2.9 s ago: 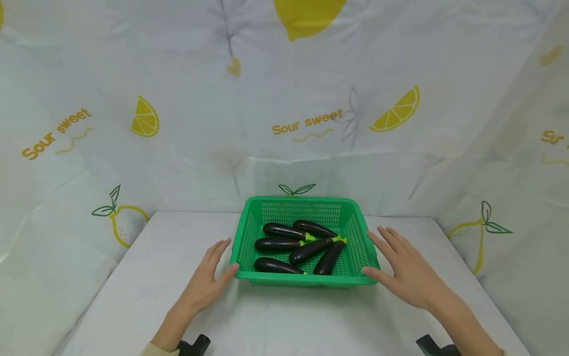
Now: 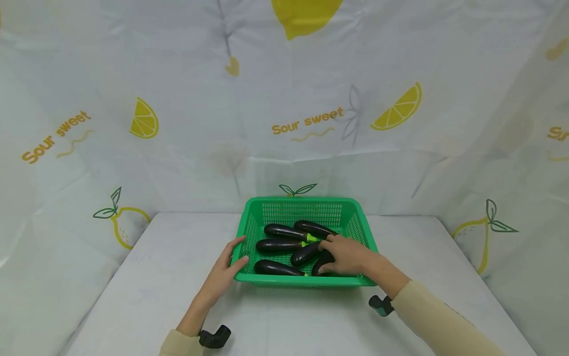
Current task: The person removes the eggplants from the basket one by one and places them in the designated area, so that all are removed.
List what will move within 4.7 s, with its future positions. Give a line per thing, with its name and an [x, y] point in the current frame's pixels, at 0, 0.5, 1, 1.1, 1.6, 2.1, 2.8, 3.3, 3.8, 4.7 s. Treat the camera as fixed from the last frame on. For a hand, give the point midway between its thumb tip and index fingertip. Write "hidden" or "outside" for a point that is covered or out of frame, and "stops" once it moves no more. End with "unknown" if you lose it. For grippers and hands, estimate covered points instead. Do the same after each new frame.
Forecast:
dark purple eggplant: [325, 262] [324, 262] [319, 263] [318, 262] [316, 257] [318, 250] [325, 243] [341, 236] [357, 230] [385, 221]
right hand: [326, 263] [328, 269] [322, 268] [321, 267] [319, 261] [321, 253] [327, 247] [343, 238] [361, 232] [390, 224]

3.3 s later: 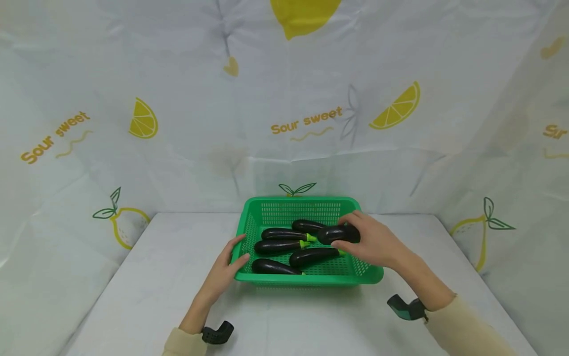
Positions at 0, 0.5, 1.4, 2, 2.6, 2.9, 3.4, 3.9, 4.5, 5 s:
dark purple eggplant: [340, 234] [357, 228] [384, 220] [395, 224] [393, 237] [392, 243] [392, 245] [398, 253] stops
right hand: [342, 237] [360, 230] [389, 222] [400, 225] [398, 239] [396, 244] [395, 246] [397, 243] [399, 227] [386, 218]

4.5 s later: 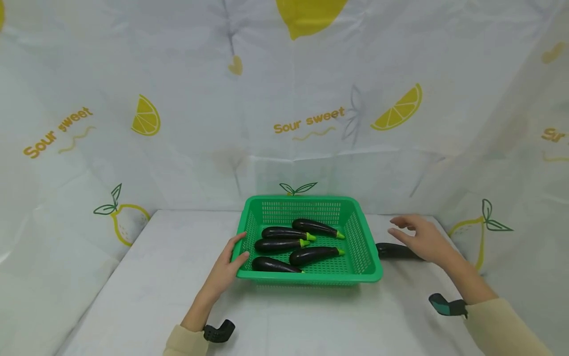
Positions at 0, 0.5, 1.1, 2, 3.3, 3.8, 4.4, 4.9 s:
right hand: [399, 227] [386, 218] [362, 220] [327, 233] [311, 251] [309, 255] [308, 255] [310, 250]

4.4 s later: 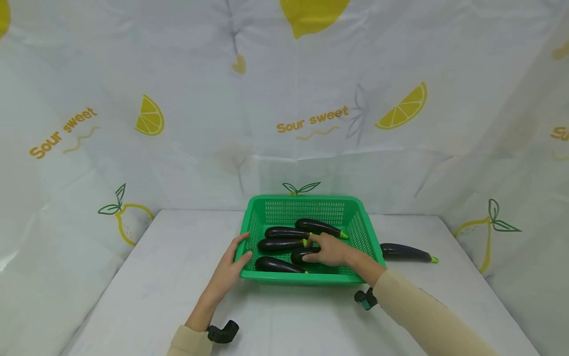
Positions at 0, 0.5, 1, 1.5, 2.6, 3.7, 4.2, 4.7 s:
dark purple eggplant: [309, 255] [310, 251] [314, 245] [322, 240] [356, 236] [393, 232] [404, 237] [407, 247]
right hand: [311, 255] [313, 250] [318, 245] [325, 240] [360, 235] [397, 232] [409, 237] [412, 247]

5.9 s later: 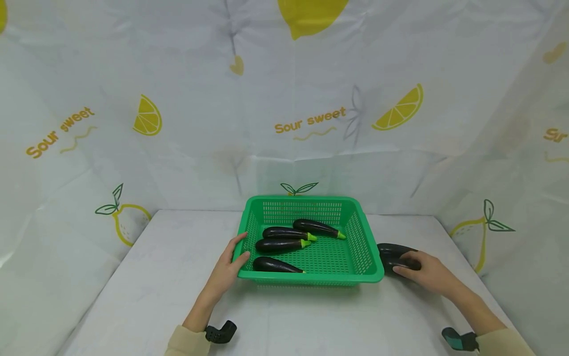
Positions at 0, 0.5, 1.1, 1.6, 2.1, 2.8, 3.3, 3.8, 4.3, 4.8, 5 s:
right hand: [406, 266] [406, 266] [406, 266] [407, 254] [401, 239] [377, 222] [357, 213] [341, 211] [331, 213] [326, 213] [324, 213]

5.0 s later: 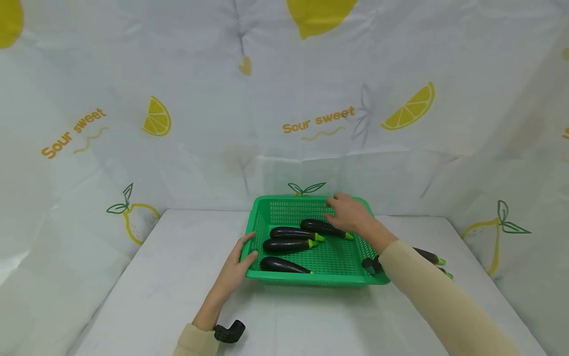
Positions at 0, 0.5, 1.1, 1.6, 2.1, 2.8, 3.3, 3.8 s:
dark purple eggplant: [323, 227] [323, 227] [313, 225] [312, 225] [313, 217] [320, 211] [331, 215] [352, 217]
right hand: [332, 214] [323, 222] [323, 226] [322, 223] [321, 217] [327, 212] [337, 216] [358, 218]

